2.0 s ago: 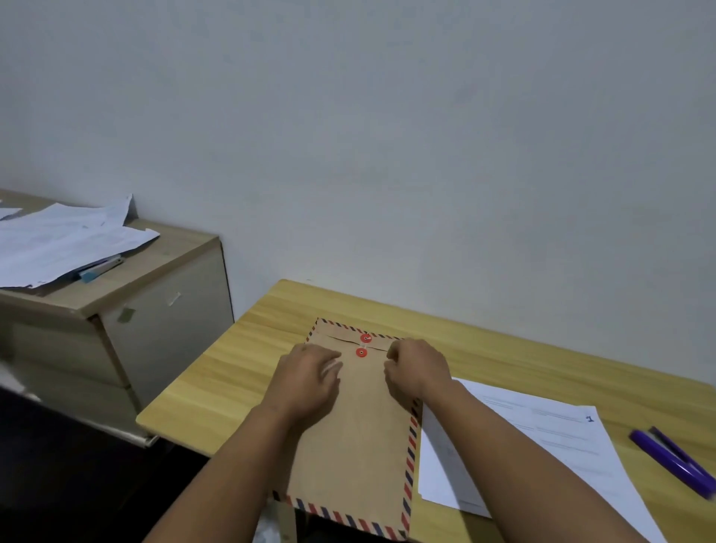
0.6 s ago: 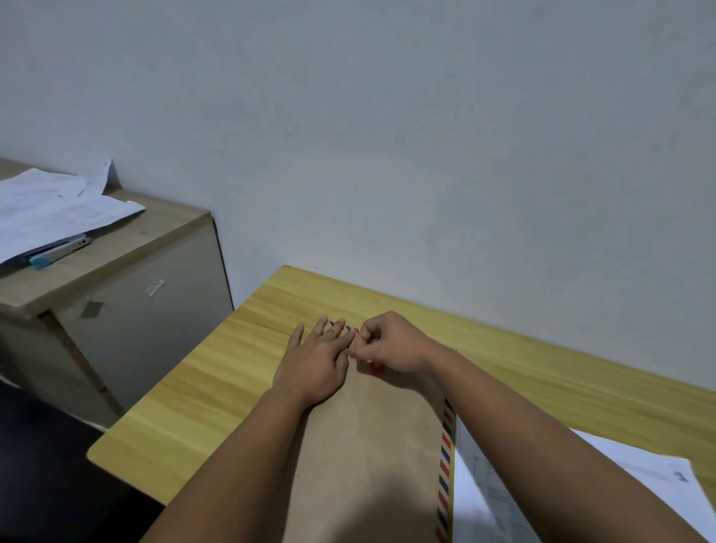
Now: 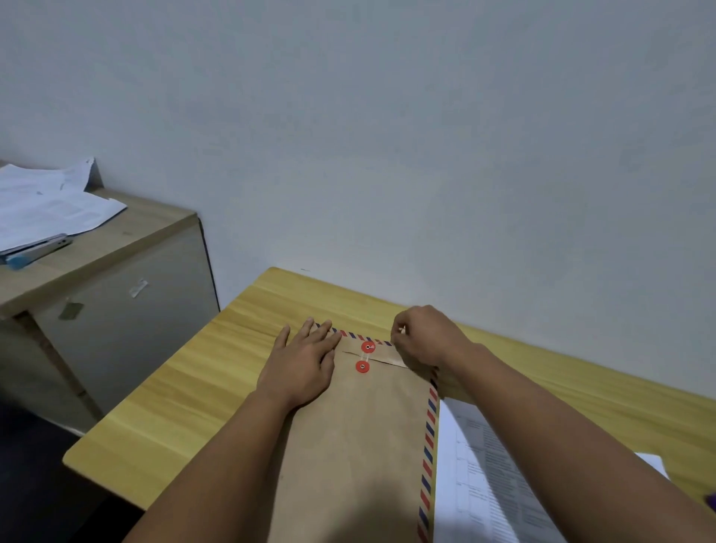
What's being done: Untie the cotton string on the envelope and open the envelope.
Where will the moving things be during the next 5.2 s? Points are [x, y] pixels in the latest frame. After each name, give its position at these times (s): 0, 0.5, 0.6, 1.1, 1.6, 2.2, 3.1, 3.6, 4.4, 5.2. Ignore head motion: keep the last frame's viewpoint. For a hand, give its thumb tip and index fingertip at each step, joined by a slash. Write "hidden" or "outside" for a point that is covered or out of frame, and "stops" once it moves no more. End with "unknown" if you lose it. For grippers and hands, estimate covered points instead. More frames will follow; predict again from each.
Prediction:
brown string-tie envelope with striped border: [354, 442] [353, 445] [354, 446] [357, 444] [355, 446] [356, 444] [353, 444] [353, 435] [350, 439] [330, 424]
left hand: [329, 349]/[339, 326] [329, 350]/[340, 327] [330, 349]/[340, 327] [331, 348]/[341, 327] [329, 350]/[340, 329] [330, 349]/[340, 327] [333, 351]/[335, 333] [335, 353]/[338, 346] [347, 361]/[346, 321] [460, 450]/[421, 388]
right hand: [398, 331]/[395, 338] [349, 346]/[350, 349] [359, 358]/[360, 361] [397, 330]/[394, 337] [355, 357]/[354, 360] [393, 327]/[389, 335] [394, 331]/[397, 336] [411, 288]/[409, 293] [388, 347]/[398, 322] [482, 419]/[475, 391]

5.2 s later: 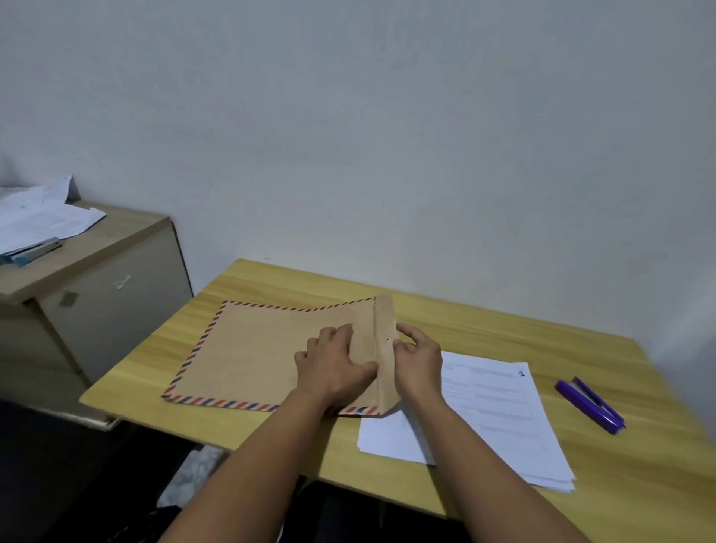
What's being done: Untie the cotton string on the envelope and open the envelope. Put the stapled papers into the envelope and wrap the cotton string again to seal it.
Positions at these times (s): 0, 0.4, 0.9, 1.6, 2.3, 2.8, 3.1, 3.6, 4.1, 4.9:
brown string-tie envelope with striped border: [285, 356] [290, 363] [293, 363] [277, 361] [253, 352] [250, 351] [255, 351] [274, 344] [275, 346] [299, 338]
stapled white printed papers: [470, 414] [470, 414] [470, 414] [470, 414] [437, 406] [482, 368] [491, 336] [432, 362] [418, 353] [392, 361]
left hand: [377, 362]/[354, 328] [384, 372]/[364, 331] [366, 369]/[379, 334] [357, 372]/[358, 343] [339, 357]/[336, 327] [339, 356]/[335, 323] [343, 355]/[340, 323] [357, 362]/[361, 353] [356, 364]/[364, 350] [365, 354]/[373, 334]
right hand: [395, 343]/[390, 325] [402, 367]/[394, 337] [412, 360]/[400, 335] [413, 359]/[419, 338] [481, 411]/[524, 406] [573, 343]/[562, 310] [592, 305]/[589, 269] [520, 340]/[523, 309] [499, 339]/[501, 306] [439, 361]/[428, 332]

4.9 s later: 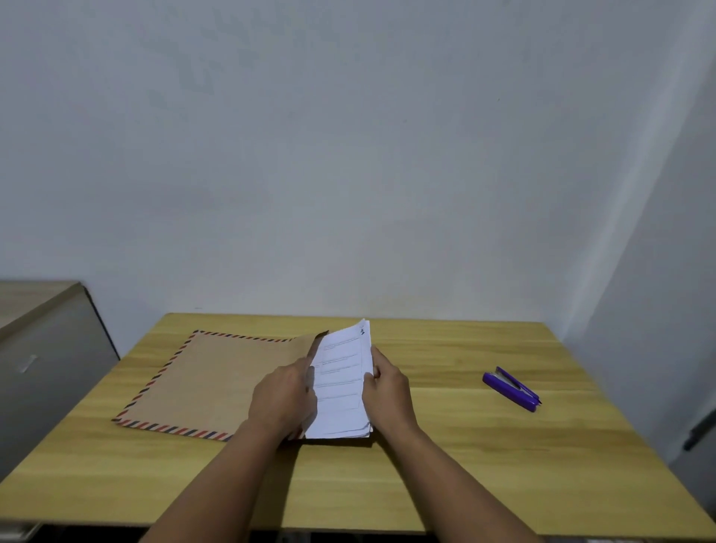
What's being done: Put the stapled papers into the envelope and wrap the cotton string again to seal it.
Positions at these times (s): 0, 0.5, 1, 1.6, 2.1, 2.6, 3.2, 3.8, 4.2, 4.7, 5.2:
brown string-tie envelope with striped border: [233, 385] [248, 381] [236, 391] [279, 429] [355, 422] [351, 439] [348, 431] stops
stapled white printed papers: [339, 386] [328, 378] [319, 367] hidden hidden hidden hidden hidden hidden hidden hidden
left hand: [302, 386]/[310, 365] [315, 378]/[324, 354] [311, 386]/[319, 355] [309, 366]/[302, 337] [319, 366]/[298, 325] [320, 370]/[328, 352] stops
right hand: [374, 378]/[361, 352] [338, 392]/[319, 370] [352, 378]/[364, 356] [383, 401]/[368, 393] [368, 340]/[354, 343] [356, 368]/[359, 368] [348, 349]/[348, 353] [347, 350]/[354, 351] [354, 355]/[355, 353] [375, 351]/[370, 352] [346, 349]/[355, 351]

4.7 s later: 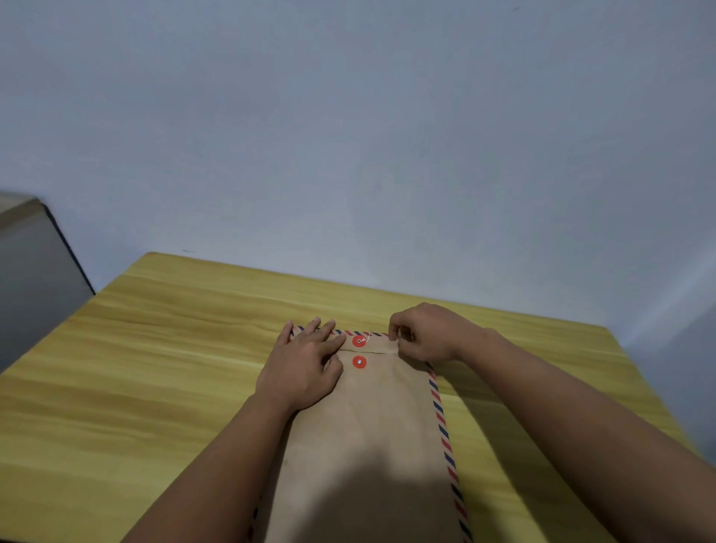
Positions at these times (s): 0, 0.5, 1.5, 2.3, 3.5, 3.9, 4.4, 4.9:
right hand: [404, 341]/[395, 340] [367, 332]/[377, 335] [373, 346]/[375, 343] [432, 318]/[431, 323] [418, 280]/[412, 296] [396, 353]/[394, 362] [381, 385]/[383, 395] [351, 347]/[359, 357]

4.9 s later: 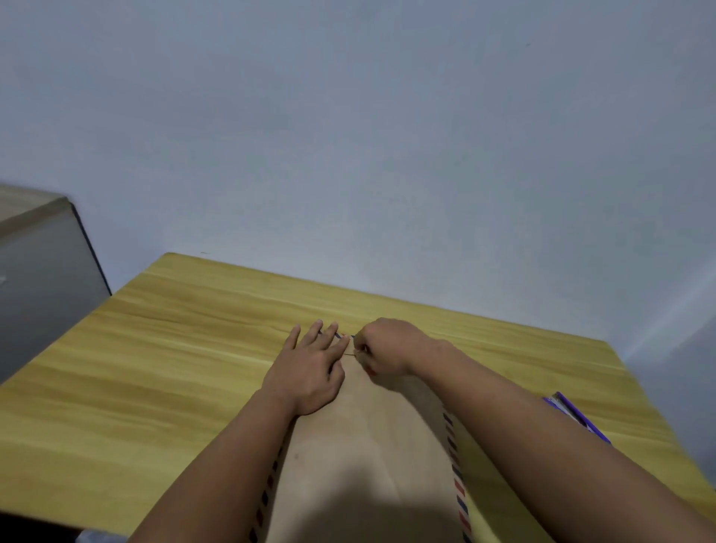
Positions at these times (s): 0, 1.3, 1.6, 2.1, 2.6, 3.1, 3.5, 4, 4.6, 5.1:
right hand: [361, 350]/[369, 360] [374, 362]/[377, 373] [365, 369]/[363, 381] [387, 378]/[388, 393] [407, 364]/[403, 361] [364, 369]/[358, 369] [397, 382]/[400, 397] [401, 342]/[403, 347] [390, 340]/[398, 345] [367, 335]/[375, 344]

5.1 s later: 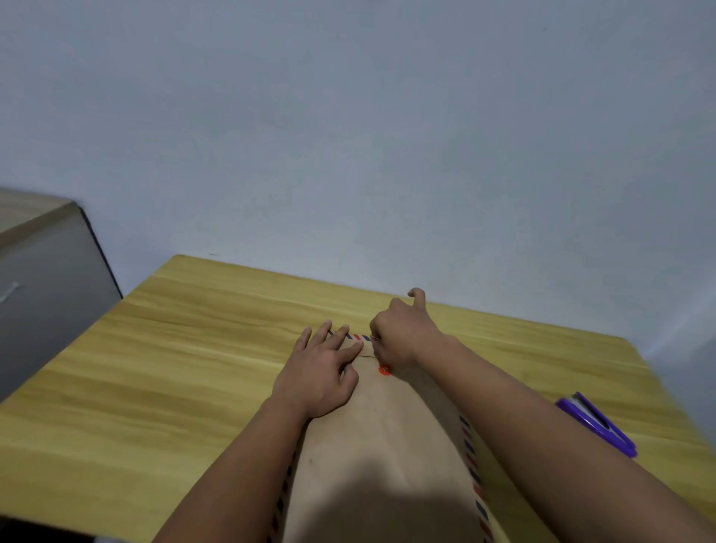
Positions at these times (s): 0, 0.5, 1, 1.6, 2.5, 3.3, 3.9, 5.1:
left hand: [349, 366]/[361, 341] [350, 366]/[362, 341] [350, 368]/[362, 340] [349, 366]/[362, 339] [350, 366]/[364, 341] [365, 372]/[380, 336] [365, 368]/[380, 335] [358, 369]/[370, 346]
right hand: [380, 336]/[388, 345] [408, 376]/[421, 388] [392, 394]/[403, 404] [379, 330]/[386, 340] [410, 341]/[405, 346] [425, 322]/[425, 324] [420, 364]/[415, 365] [406, 380]/[399, 370]

